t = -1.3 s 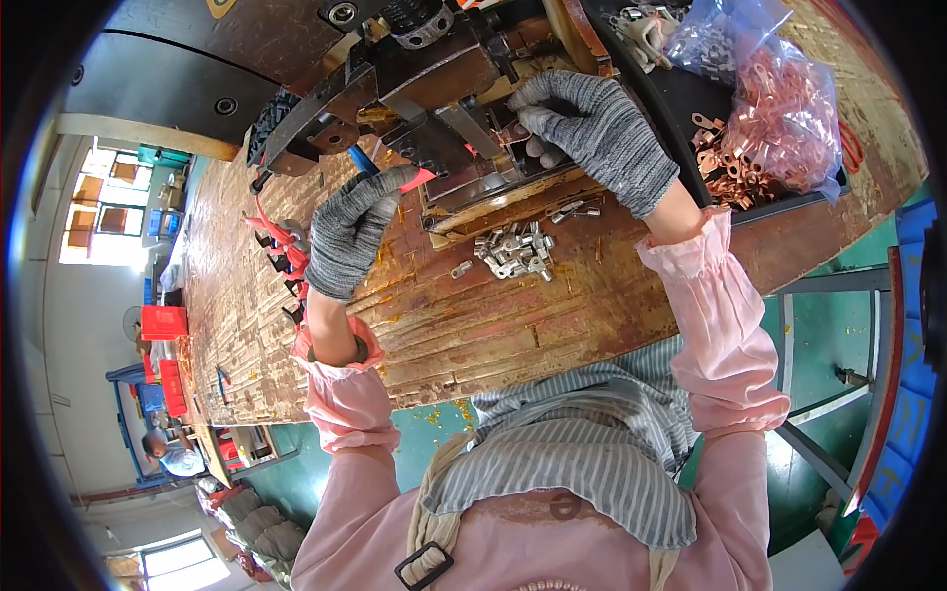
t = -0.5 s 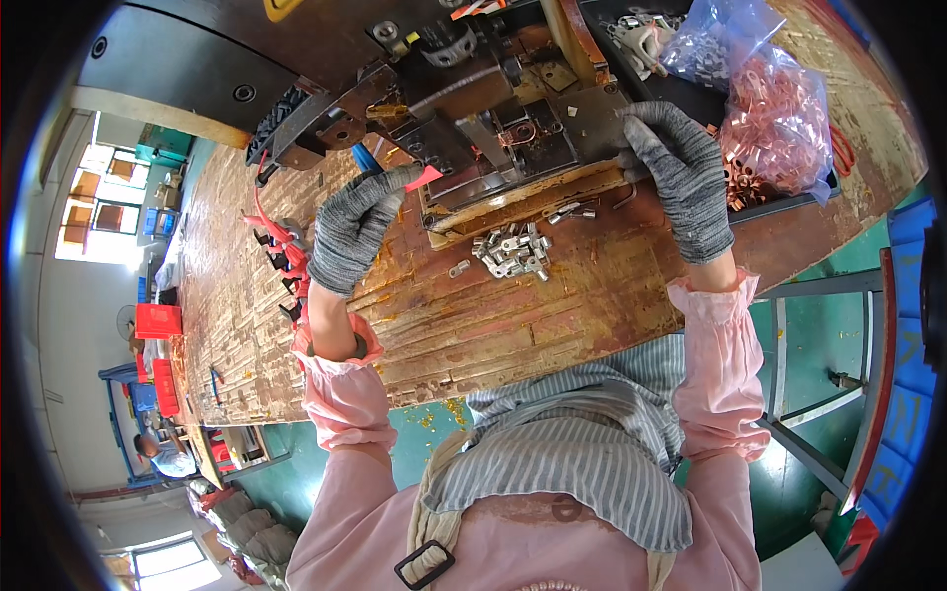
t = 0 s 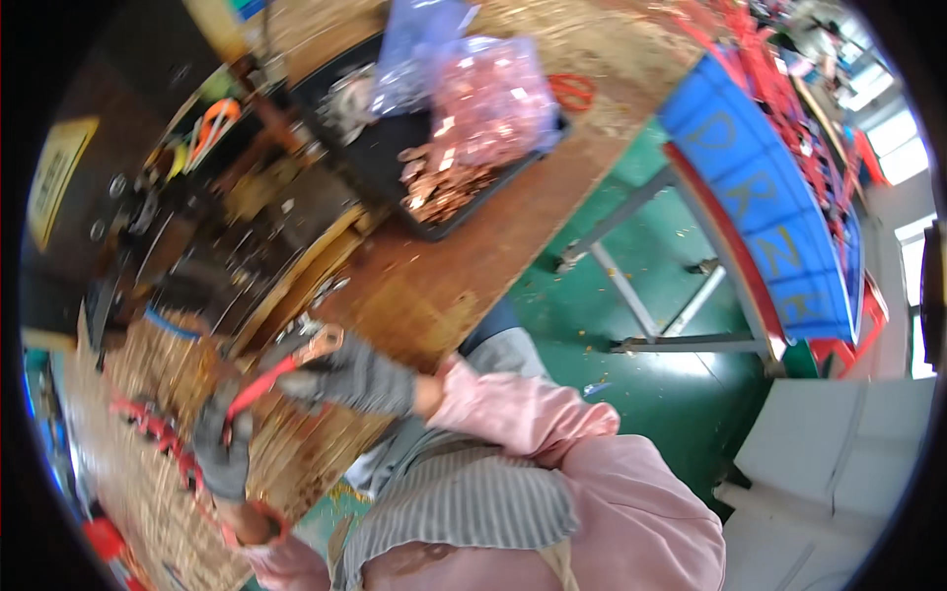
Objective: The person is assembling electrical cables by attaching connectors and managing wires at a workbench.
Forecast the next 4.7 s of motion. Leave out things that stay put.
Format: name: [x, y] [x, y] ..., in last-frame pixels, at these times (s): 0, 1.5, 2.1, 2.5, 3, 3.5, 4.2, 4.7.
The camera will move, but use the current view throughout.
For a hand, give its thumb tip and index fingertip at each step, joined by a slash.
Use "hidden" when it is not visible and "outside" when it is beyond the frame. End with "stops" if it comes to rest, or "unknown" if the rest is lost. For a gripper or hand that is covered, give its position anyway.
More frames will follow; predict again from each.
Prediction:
red cable assembly with ring core: [204, 470] [771, 261] hidden hidden hidden hidden hidden hidden
red cable assembly with ring core: [160, 433] [160, 433] [160, 433] [148, 411] [180, 434] [247, 431] [250, 454] [257, 405]
left hand: [242, 414]/[230, 388] [444, 446]/[433, 392] [220, 445]/[212, 435] [164, 408]/[156, 399] [169, 419]/[148, 396] [231, 428]/[208, 411] [313, 434]/[301, 408] [362, 419]/[357, 398]
right hand: [295, 385]/[285, 374] [788, 224]/[767, 228] [716, 72]/[714, 67] [743, 129]/[740, 107] [424, 392]/[408, 361] [348, 428]/[343, 404] [353, 429]/[386, 441] [376, 411]/[404, 397]

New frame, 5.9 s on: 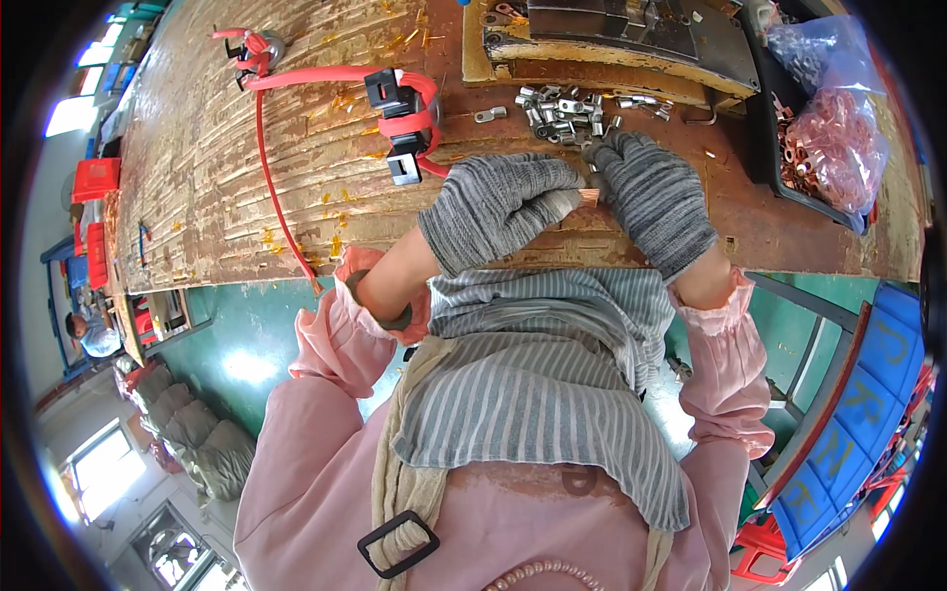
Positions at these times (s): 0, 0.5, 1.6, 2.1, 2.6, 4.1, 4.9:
red cable assembly with ring core: [410, 112] [408, 133] [402, 133] [404, 131] [410, 109] outside outside
silver cable lug: hidden [642, 169] [604, 204] [592, 199] [585, 197] [645, 49] [640, 4]
left hand: [565, 203]/[572, 182] [564, 213]/[577, 207] [571, 212]/[580, 197] [571, 209]/[574, 195] [438, 148]/[399, 146] [345, 40]/outside [372, 46]/[305, 20]
right hand: [608, 190]/[597, 154] [654, 162]/[641, 171] [615, 192]/[612, 190] [609, 198]/[607, 188] [604, 202]/[599, 195] [688, 55]/[664, 45] [667, 1]/outside

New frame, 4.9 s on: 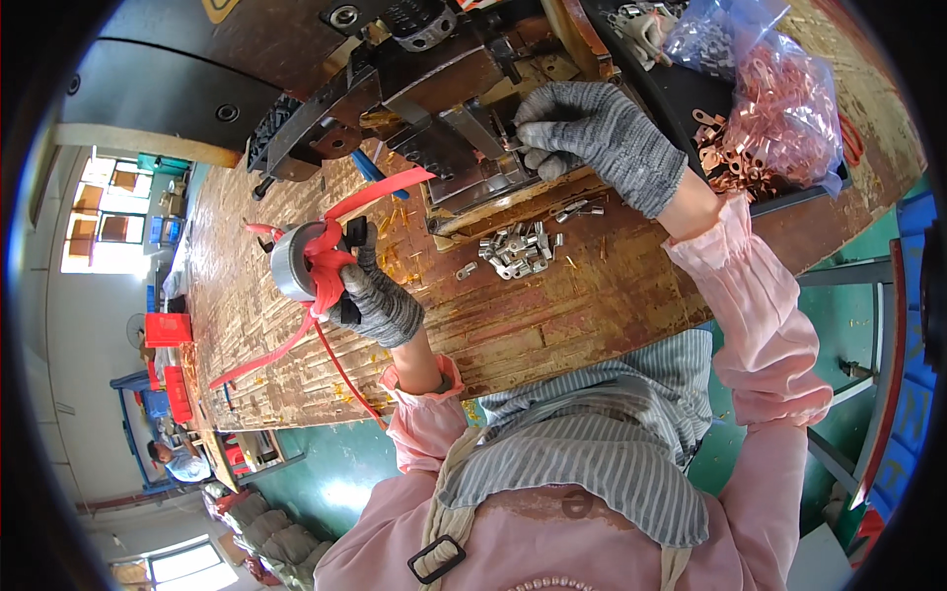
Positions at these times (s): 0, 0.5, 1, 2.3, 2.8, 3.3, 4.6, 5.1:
red cable assembly with ring core: [311, 262] [315, 262] [314, 263] [357, 386] [342, 339] [330, 330] [332, 342] [338, 342]
silver cable lug: [511, 143] [509, 139] [513, 138] [744, 315] hidden hidden hidden hidden
copper ring terminal: hidden hidden hidden hidden hidden hidden [717, 181] [620, 276]
left hand: [351, 269]/[304, 252] [352, 264]/[302, 253] [354, 267]/[306, 253] [361, 384]/[354, 360] [361, 339]/[356, 313] [530, 366]/[527, 335] [590, 303]/[590, 280] [574, 297]/[574, 271]
right hand: [525, 129]/[520, 124] [523, 127]/[520, 124] [634, 204]/[632, 205] [527, 412]/[536, 387] [545, 347]/[543, 328] [587, 365]/[602, 349] [711, 204]/[717, 182] [630, 271]/[626, 271]

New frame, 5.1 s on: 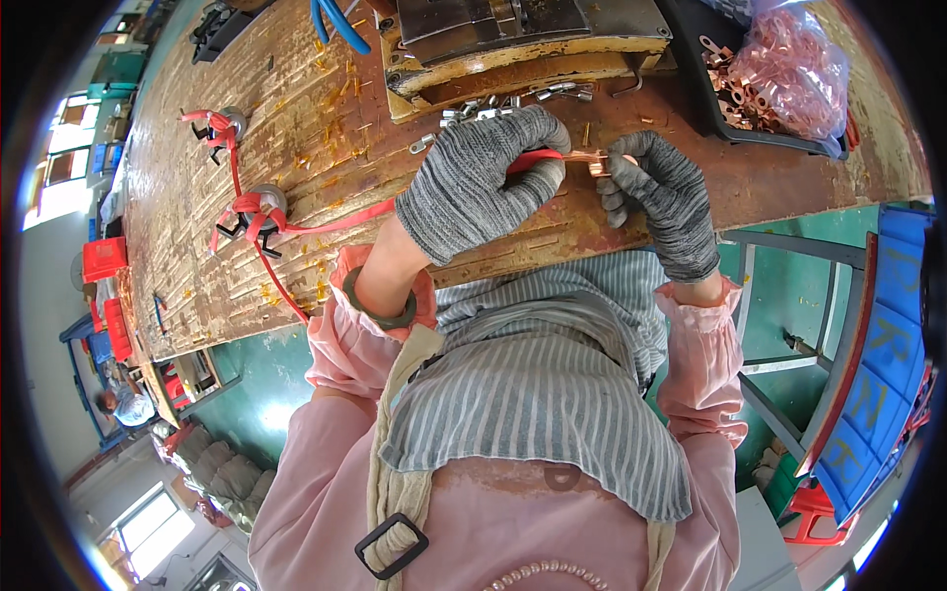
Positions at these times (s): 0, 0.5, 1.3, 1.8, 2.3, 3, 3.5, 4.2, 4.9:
red cable assembly with ring core: [260, 214] [260, 214] [239, 201] [229, 173] [228, 172] [228, 166] [230, 175] [230, 211] [257, 236]
copper ring terminal: [607, 165] [593, 167] [560, 99] [539, 37] outside outside outside [584, 161] [592, 186]
left hand: [555, 175]/[559, 146] [557, 184]/[560, 159] [423, 132]/[423, 103] [396, 83]/[395, 54] [365, 60]/[364, 39] [356, 55]/[356, 38] [357, 57]/[356, 38] [428, 203]/[429, 169] [246, 194]/[252, 167]
right hand: [620, 161]/[612, 163] [616, 165]/[600, 157] [586, 98]/[574, 84] [580, 19]/[560, 9] outside outside [654, 11]/[638, 3] [537, 152]/[521, 158] [549, 208]/[550, 166]

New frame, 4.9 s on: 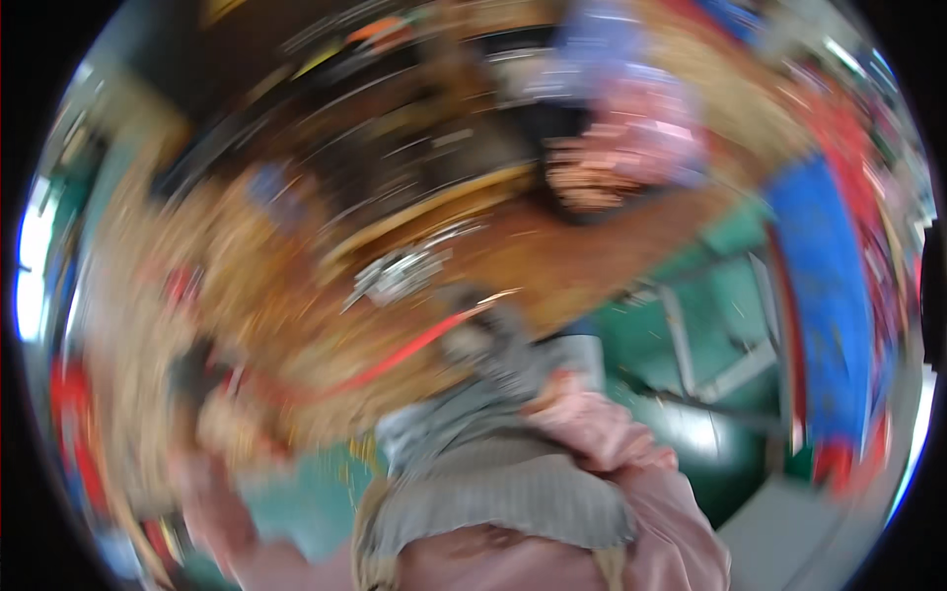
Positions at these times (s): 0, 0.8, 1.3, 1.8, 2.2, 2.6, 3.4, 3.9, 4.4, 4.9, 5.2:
red cable assembly with ring core: [237, 384] [793, 387] hidden hidden hidden hidden hidden hidden hidden hidden hidden
red cable assembly with ring core: [184, 284] [184, 284] [184, 284] [184, 284] [176, 286] [278, 420] [323, 390] [326, 377] [331, 387] [319, 382] [320, 379]
silver cable lug: hidden hidden hidden hidden hidden hidden hidden hidden hidden [439, 257] [460, 272]
left hand: [215, 348]/[215, 324] [470, 449]/[471, 370] [419, 395]/[417, 361] [185, 298]/[160, 288] [186, 282]/[169, 258] [292, 418]/[276, 386] [433, 404]/[409, 341] [410, 406]/[402, 373] [442, 373]/[436, 345] [423, 335]/[413, 317] [429, 327]/[422, 309]
right hand: [460, 329]/[453, 296] [864, 365]/[856, 348] [902, 295]/[905, 300] [815, 278]/[825, 258] [717, 321]/[721, 311] [379, 431]/[336, 408] [422, 389]/[410, 368] [434, 383]/[442, 393] [463, 357]/[458, 347] [434, 275]/[445, 258] [476, 271]/[477, 274]

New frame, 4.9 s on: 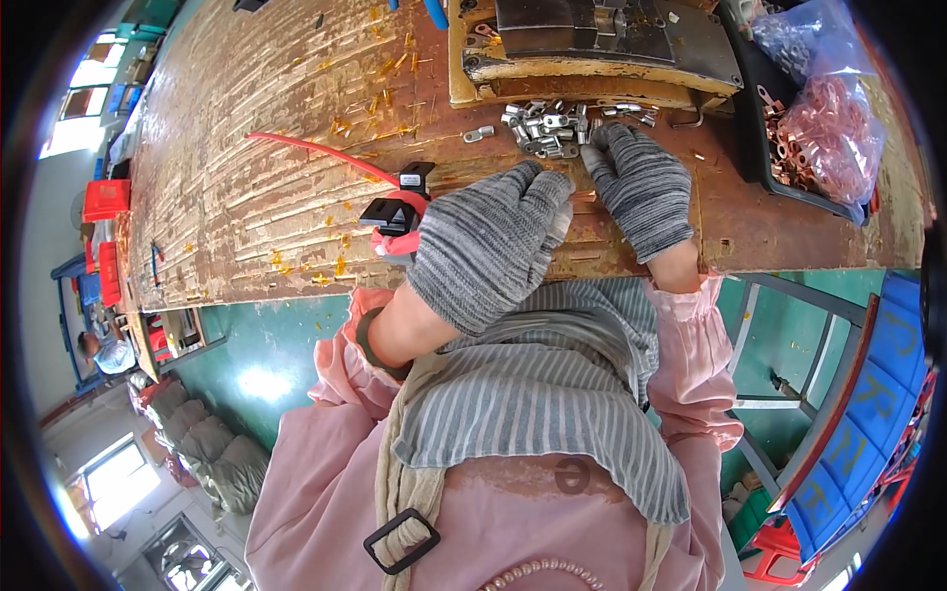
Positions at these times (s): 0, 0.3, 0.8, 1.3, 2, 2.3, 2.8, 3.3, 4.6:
red cable assembly with ring core: [400, 222] [404, 218] [400, 222] [400, 222] [401, 220] [401, 222] [412, 227] [315, 182] [356, 79]
silver cable lug: [596, 133] [626, 160] [613, 204] [607, 206] [595, 211] [589, 225] [596, 212] [618, 131] [599, 9]
left hand: [562, 212]/[557, 185] [574, 206]/[573, 181] [573, 207]/[577, 183] [576, 218]/[574, 188] [569, 225]/[571, 196] [563, 243]/[570, 205] [447, 250]/[395, 215] [380, 181]/[295, 140] [382, 88]/[316, 71]
right hand: [584, 149]/[601, 137] [646, 170]/[642, 172] [643, 215]/[629, 205] [640, 217]/[621, 202] [639, 213]/[610, 213] [609, 214]/[603, 240] [617, 210]/[613, 229] [651, 129]/[643, 165] [622, 3]/[606, 23]

